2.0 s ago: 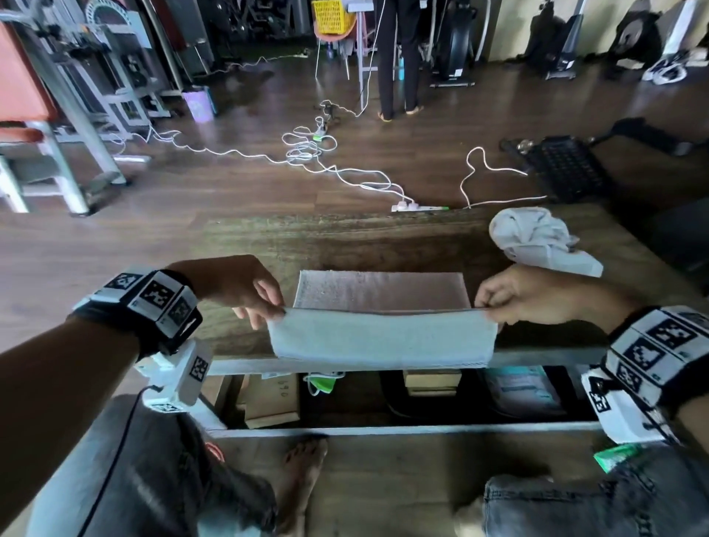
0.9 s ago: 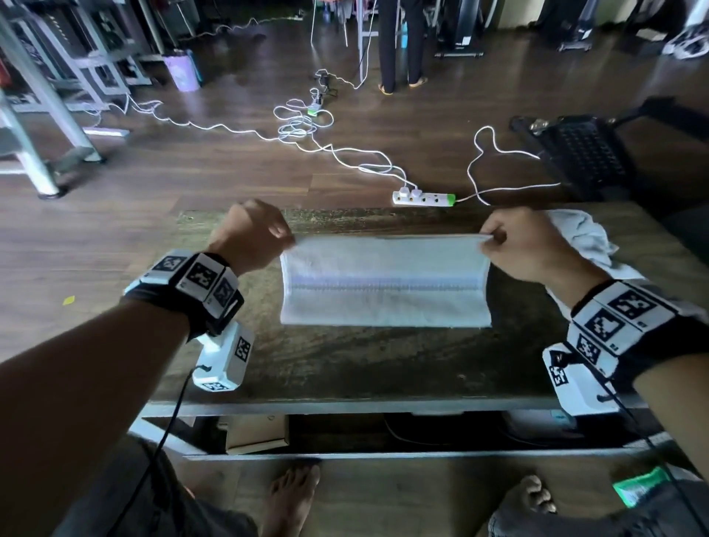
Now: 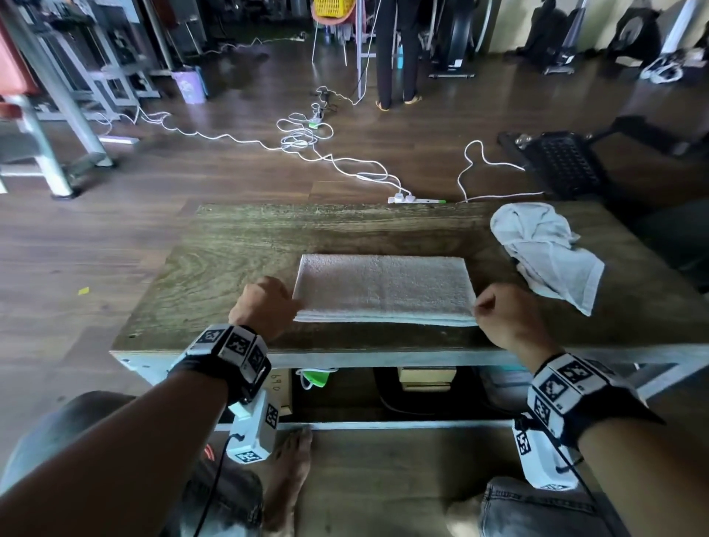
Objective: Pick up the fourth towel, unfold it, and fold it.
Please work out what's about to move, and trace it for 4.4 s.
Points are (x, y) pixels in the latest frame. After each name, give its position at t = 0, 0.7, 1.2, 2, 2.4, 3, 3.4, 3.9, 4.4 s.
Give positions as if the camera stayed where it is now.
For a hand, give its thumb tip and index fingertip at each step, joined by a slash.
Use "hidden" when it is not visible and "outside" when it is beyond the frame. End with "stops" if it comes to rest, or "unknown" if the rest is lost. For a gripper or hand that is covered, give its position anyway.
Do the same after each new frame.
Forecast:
white towel with checkered stripe: (383, 289) (384, 296) (384, 312) (382, 310) (380, 306) (385, 307) (397, 294) (394, 289) (380, 301)
left hand: (302, 299)/(287, 308) (332, 314)/(330, 317) (381, 301)/(381, 276) (353, 303)/(342, 271) (350, 304)/(319, 276) (346, 320)/(342, 303) (359, 319)/(354, 289) (360, 265)/(360, 281) (355, 281)/(349, 279)
right hand: (480, 305)/(476, 310) (458, 333)/(442, 324) (389, 306)/(390, 284) (407, 308)/(427, 277) (397, 335)/(403, 321) (398, 388)/(386, 324) (393, 384)/(390, 339) (397, 324)/(400, 325) (400, 297)/(404, 305)

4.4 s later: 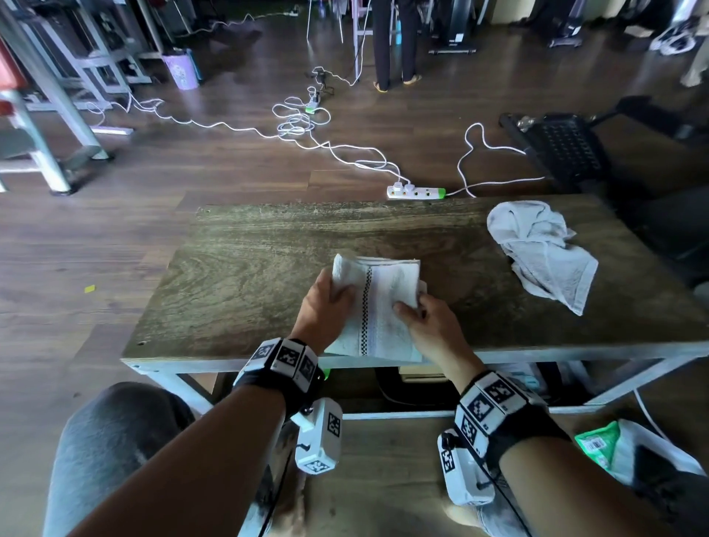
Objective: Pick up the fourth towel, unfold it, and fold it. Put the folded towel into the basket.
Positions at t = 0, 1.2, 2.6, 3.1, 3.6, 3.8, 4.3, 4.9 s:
white towel with checkered stripe: (377, 307) (391, 307) (242, 392) (184, 492) (140, 521) (140, 529) (140, 523) hidden
left hand: (352, 289)/(347, 286) (364, 296)/(361, 270) (197, 383)/(225, 396) (156, 499)/(167, 503) outside/(123, 536) outside outside (114, 364)/(117, 365)
right hand: (397, 302)/(400, 309) (428, 314)/(443, 314) (261, 369)/(245, 346) (192, 452)/(189, 428) (152, 490)/(133, 484) (157, 495)/(145, 495) (161, 497)/(151, 494) (169, 375)/(168, 375)

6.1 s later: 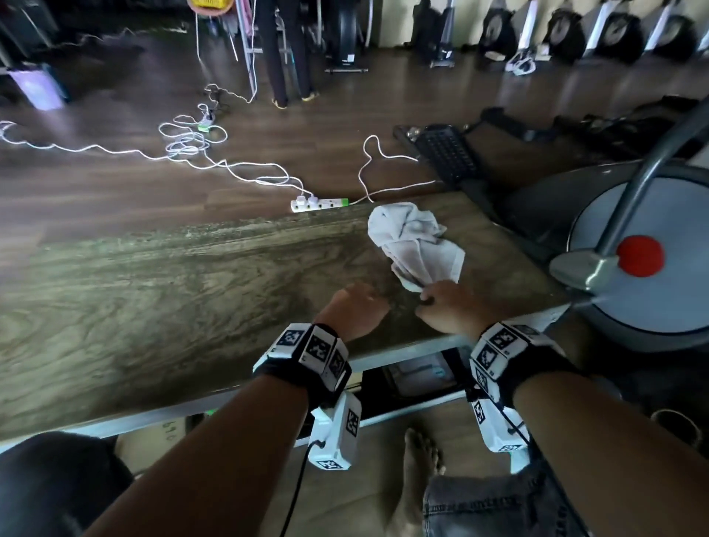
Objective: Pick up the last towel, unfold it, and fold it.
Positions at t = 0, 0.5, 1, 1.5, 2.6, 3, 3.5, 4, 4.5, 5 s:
white towel with checkered stripe: (415, 245) (397, 249) (346, 271) (335, 283) (326, 293) (314, 259) (308, 282) (281, 287) (274, 325) (226, 314)
left hand: (379, 300)/(379, 308) (386, 298)/(378, 262) (331, 227)/(322, 244) (271, 282)/(261, 297) (310, 240)/(296, 255) (226, 252)/(206, 265) (204, 197)/(209, 240) (215, 165)/(242, 191) (229, 257)/(236, 233) (71, 225)/(89, 242)
right hand: (421, 310)/(425, 303) (404, 258)/(385, 256) (375, 235)/(363, 171) (381, 246)/(368, 239) (334, 221)/(324, 215) (423, 131)/(405, 122) (348, 190)/(357, 150) (290, 293)/(296, 277) (253, 247)/(259, 254) (267, 305)/(283, 316)

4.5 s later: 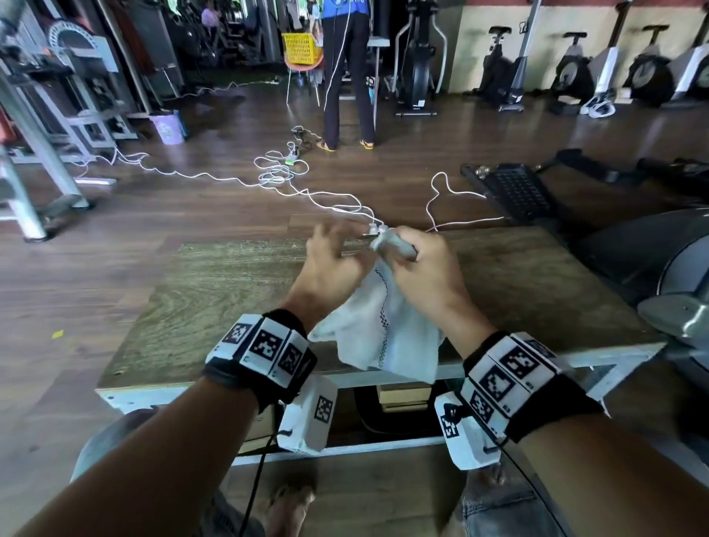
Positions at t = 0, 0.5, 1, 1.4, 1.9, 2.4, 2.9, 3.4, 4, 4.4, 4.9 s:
white towel with checkered stripe: (382, 318) (342, 306) (365, 338) (368, 329) (364, 338) (345, 199) (339, 197) (340, 239) (355, 300) (360, 335) (354, 306)
left hand: (369, 254)/(371, 238) (263, 223)/(264, 237) (365, 317)/(362, 311) (324, 307)/(312, 315) (334, 327)/(339, 315) (306, 185)/(302, 186) (280, 173)/(289, 169) (273, 254)/(271, 252) (259, 302)/(259, 310) (256, 305)/(266, 309) (282, 239)/(283, 247)
right hand: (384, 249)/(383, 256) (382, 299)/(397, 309) (383, 310)/(390, 314) (444, 280)/(452, 304) (400, 321)/(413, 329) (394, 168)/(390, 172) (400, 173)/(401, 172) (412, 239)/(413, 243) (457, 300)/(463, 313) (452, 295)/(456, 308) (416, 236)/(417, 243)

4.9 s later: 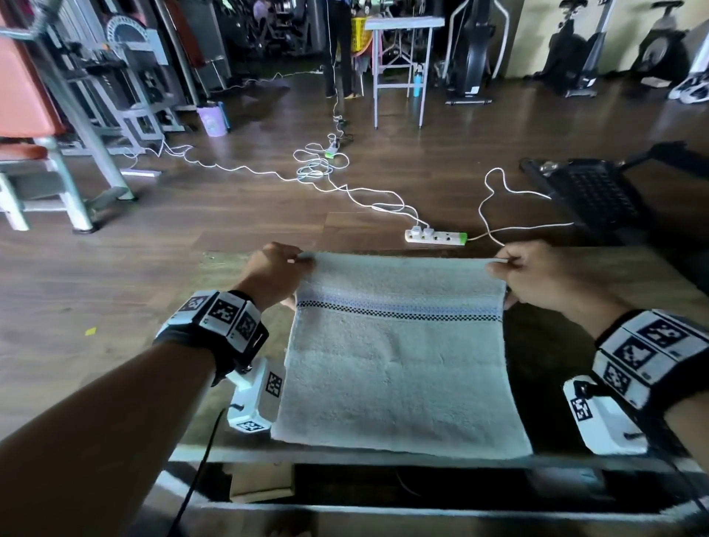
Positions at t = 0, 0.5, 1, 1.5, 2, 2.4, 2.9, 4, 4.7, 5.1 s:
white towel with checkered stripe: (399, 354) (398, 362) (414, 360) (410, 371) (412, 367) (407, 367) (410, 367) (411, 367) (413, 370) (427, 361)
left hand: (311, 261)/(312, 272) (334, 279)/(325, 271) (415, 313)/(417, 292) (430, 319)/(432, 314) (424, 321)/(419, 314) (425, 317)/(425, 312) (433, 317)/(431, 313) (439, 315)/(432, 314) (431, 337)/(421, 332) (370, 340)/(367, 332)
right hand: (487, 265)/(489, 275) (453, 288)/(457, 287) (440, 315)/(442, 308) (443, 338)/(444, 309) (431, 322)/(428, 300) (444, 313)/(438, 300) (447, 313)/(449, 302) (446, 312)/(446, 302) (445, 315)/(438, 308) (502, 286)/(494, 275)

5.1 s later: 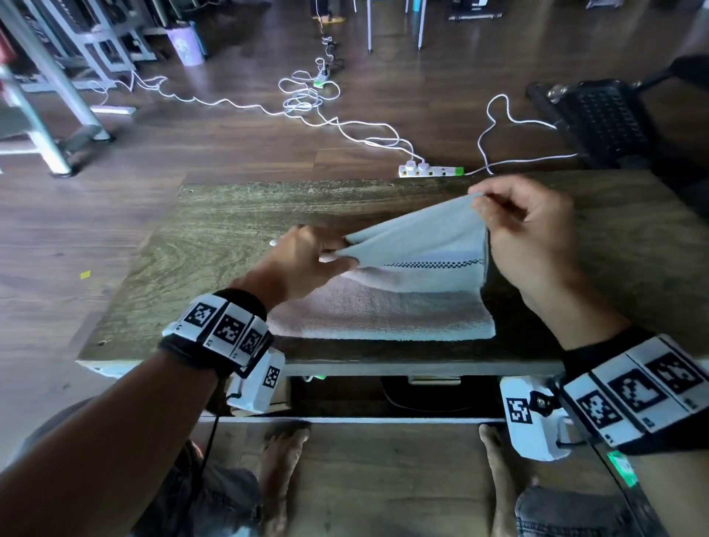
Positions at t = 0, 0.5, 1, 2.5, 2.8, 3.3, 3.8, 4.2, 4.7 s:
white towel with checkered stripe: (404, 279) (383, 282) (385, 288) (383, 325) (384, 298) (384, 301) (387, 209) (390, 290) (390, 292)
left hand: (349, 262)/(346, 255) (273, 246)/(282, 237) (274, 249)/(287, 229) (269, 299)/(269, 305) (289, 259)/(286, 259) (296, 262)/(291, 258) (277, 216)/(278, 208) (295, 305)/(275, 324) (285, 304)/(270, 313)
right hand: (483, 198)/(475, 186) (523, 215)/(519, 201) (537, 221)/(531, 208) (517, 288)/(509, 295) (484, 245)/(479, 250) (464, 262)/(463, 264) (519, 224)/(520, 216) (502, 309)/(508, 311) (504, 315)/(514, 330)

